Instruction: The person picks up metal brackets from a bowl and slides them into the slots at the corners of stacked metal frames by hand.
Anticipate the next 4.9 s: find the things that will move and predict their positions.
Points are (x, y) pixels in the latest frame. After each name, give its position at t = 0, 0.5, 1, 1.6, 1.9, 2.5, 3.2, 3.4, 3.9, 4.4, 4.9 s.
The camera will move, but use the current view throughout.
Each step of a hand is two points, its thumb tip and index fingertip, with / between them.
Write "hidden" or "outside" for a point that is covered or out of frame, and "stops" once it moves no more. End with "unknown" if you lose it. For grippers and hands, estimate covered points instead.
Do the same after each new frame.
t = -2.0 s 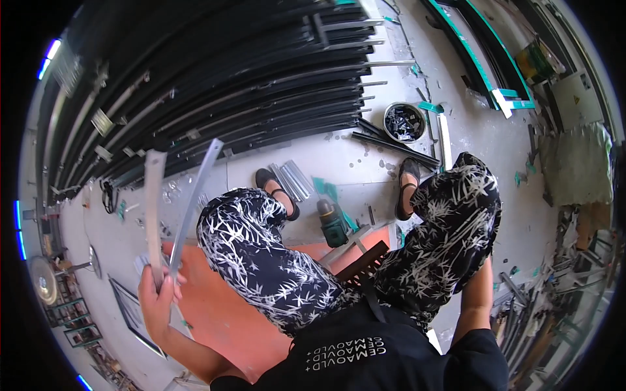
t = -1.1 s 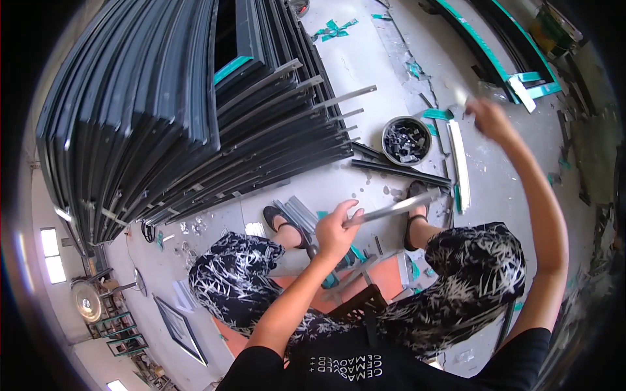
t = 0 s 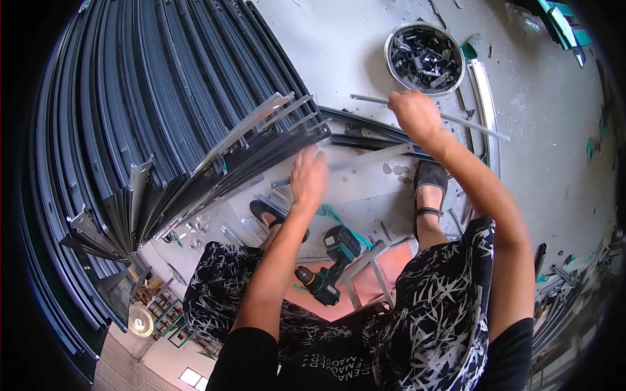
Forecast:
long silver metal strip: (432, 114) (406, 107) (397, 83) (381, 99) (369, 108) (350, 116) (334, 124) (334, 124) (340, 121) (332, 125) (306, 131)
long silver metal strip: (342, 165) (332, 161) (334, 156) (323, 153) (320, 161) (370, 192) (355, 178) (362, 165) (359, 162) (363, 173) (338, 156)
small metal bracket: hidden hidden hidden hidden hidden hidden (428, 72) (438, 76) (370, 114) (346, 110) hidden
left hand: (322, 165)/(321, 155) (321, 165)/(318, 151) (318, 160)/(318, 149) (310, 164)/(309, 143) (297, 171)/(300, 148) (353, 198)/(357, 188) (337, 186)/(342, 173) (346, 170)/(350, 160) (349, 163)/(352, 153) (356, 174)/(361, 163) (317, 165)/(322, 152)
right hand: (394, 109)/(393, 110) (361, 123)/(360, 125) (354, 113)/(353, 114) (330, 133)/(327, 132) (385, 110)/(384, 111) (372, 116)/(370, 115) (437, 81)/(440, 78) (439, 90)/(439, 85) (383, 120)/(382, 119) (363, 119)/(357, 117) (322, 134)/(321, 126)

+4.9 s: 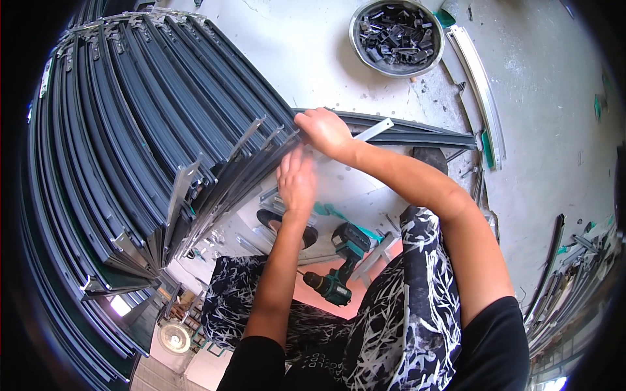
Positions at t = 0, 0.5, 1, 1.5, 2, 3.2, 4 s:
long silver metal strip: (328, 155) (323, 157) (320, 158) (278, 182) (308, 192) (320, 173) (310, 176)
small metal bracket: hidden hidden hidden hidden (387, 68) (301, 132) (287, 147)
left hand: (308, 168)/(310, 154) (305, 171)/(307, 154) (308, 161)/(308, 151) (270, 193)/(269, 190) (291, 196)/(291, 183) (307, 170)/(307, 154) (292, 177)/(290, 158)
right hand: (305, 137)/(303, 129) (312, 150)/(309, 144) (355, 97)/(350, 88) (415, 49)/(411, 46) (389, 76)/(383, 68) (302, 126)/(305, 129) (290, 153)/(294, 148)

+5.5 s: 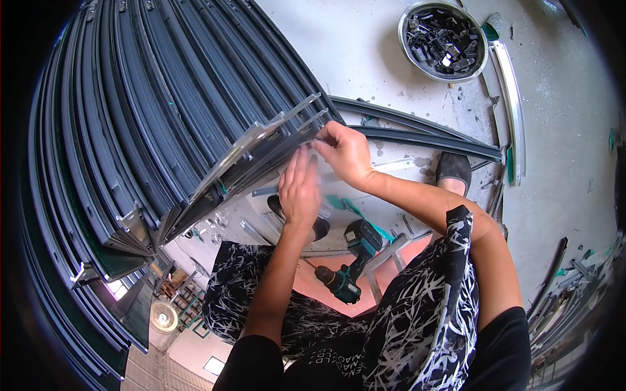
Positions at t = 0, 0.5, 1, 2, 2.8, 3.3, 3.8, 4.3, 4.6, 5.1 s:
long silver metal strip: (330, 177) (334, 177) (349, 164) (344, 165) (288, 175) (343, 197) (376, 177) (380, 194) (374, 195) (381, 177)
small metal bracket: (313, 142) (320, 138) (332, 127) (328, 124) hidden hidden hidden hidden hidden hidden
small metal bracket: hidden hidden hidden hidden hidden (449, 51) (355, 119) (342, 131) (335, 108) (342, 106)
left hand: (312, 175)/(315, 155) (318, 173)/(319, 151) (330, 160)/(333, 138) (324, 164)/(328, 152) (269, 189)/(271, 181) (321, 204)/(322, 191) (350, 159)/(340, 135) (337, 153)/(327, 136) (329, 166)/(327, 146) (339, 154)/(340, 128)
right hand: (317, 143)/(324, 138) (322, 140)/(327, 137) (338, 129)/(342, 125) (331, 129)/(338, 122) (460, 79)/(457, 72) (458, 58)/(454, 57) (366, 111)/(355, 109) (354, 133)/(351, 117) (349, 112)/(350, 104) (351, 110)/(356, 102)

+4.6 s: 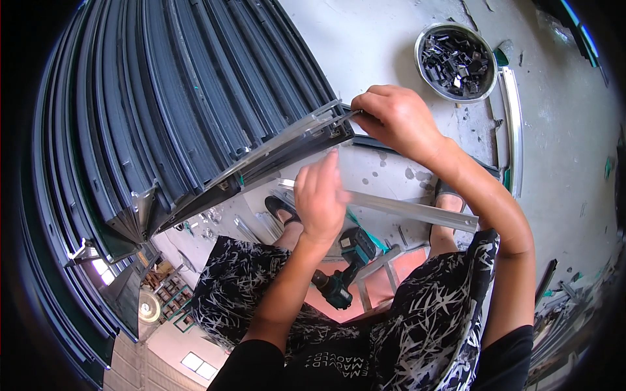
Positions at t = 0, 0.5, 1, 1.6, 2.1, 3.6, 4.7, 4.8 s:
long silver metal strip: (377, 203) (385, 186) (385, 183) (366, 185) (334, 181) (370, 216) (377, 209) (377, 210)
small metal bracket: (347, 115) (355, 114) (349, 112) (323, 134) hidden hidden hidden hidden
left hand: (335, 172)/(335, 151) (346, 161)/(351, 136) (345, 160)/(351, 130) (323, 169)/(324, 141) (296, 184)/(295, 154) (354, 213)/(359, 199) (359, 212)/(363, 198) (354, 212)/(358, 198)
right hand: (361, 121)/(362, 113) (363, 119)/(368, 111) (358, 115)/(365, 107) (327, 135)/(335, 130) (363, 128)/(364, 119) (449, 149)/(444, 142) (460, 135)/(465, 123) (449, 131)/(452, 118)

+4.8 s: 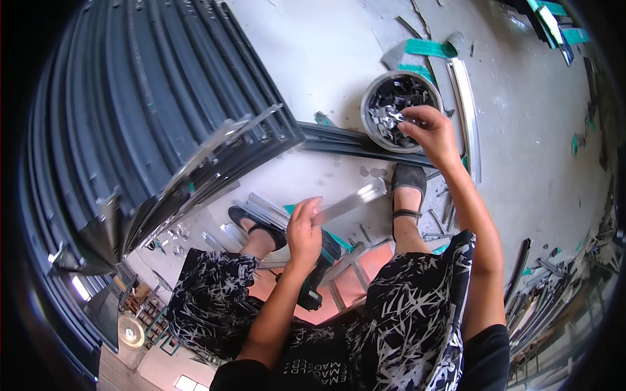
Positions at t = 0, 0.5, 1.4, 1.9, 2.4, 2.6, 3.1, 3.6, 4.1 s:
long silver metal strip: (337, 209) (241, 273) (217, 237) (208, 247) (196, 264) (193, 229) (231, 111) (208, 42) (196, 31)
small metal bracket: (405, 118) (179, 140) (150, 152) (152, 142) hidden hidden hidden hidden hidden
left hand: (315, 213)/(317, 199) (211, 255)/(200, 240) (193, 216)/(163, 190) (175, 219)/(160, 185) (192, 232)/(172, 204) (180, 243)/(163, 226) (168, 218)/(139, 198) (174, 206)/(139, 185) (169, 205)/(143, 181)
right hand: (403, 127)/(405, 114) (228, 161)/(149, 126) (158, 156)/(151, 139) (160, 154)/(157, 134) (226, 278)/(200, 263) (248, 219)/(231, 200) (167, 134)/(222, 100) (177, 127)/(203, 91) (170, 132)/(196, 93)

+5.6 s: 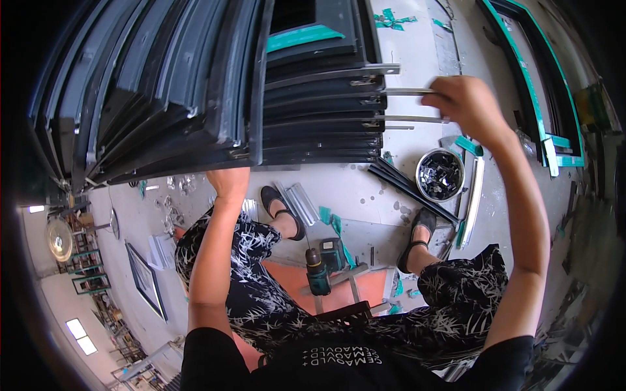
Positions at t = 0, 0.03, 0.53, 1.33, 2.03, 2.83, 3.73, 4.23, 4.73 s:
left hand: (239, 137)/(234, 137) (239, 136)/(234, 136) (244, 128)/(227, 117) (239, 140)/(212, 125) stops
right hand: (431, 100)/(440, 102) (419, 99)/(430, 100) (442, 96)/(440, 93) (443, 177)/(441, 173) (443, 176)/(443, 178) (448, 189)/(447, 184) (445, 204)/(444, 200) (433, 200)/(429, 193) (439, 190)/(439, 181)

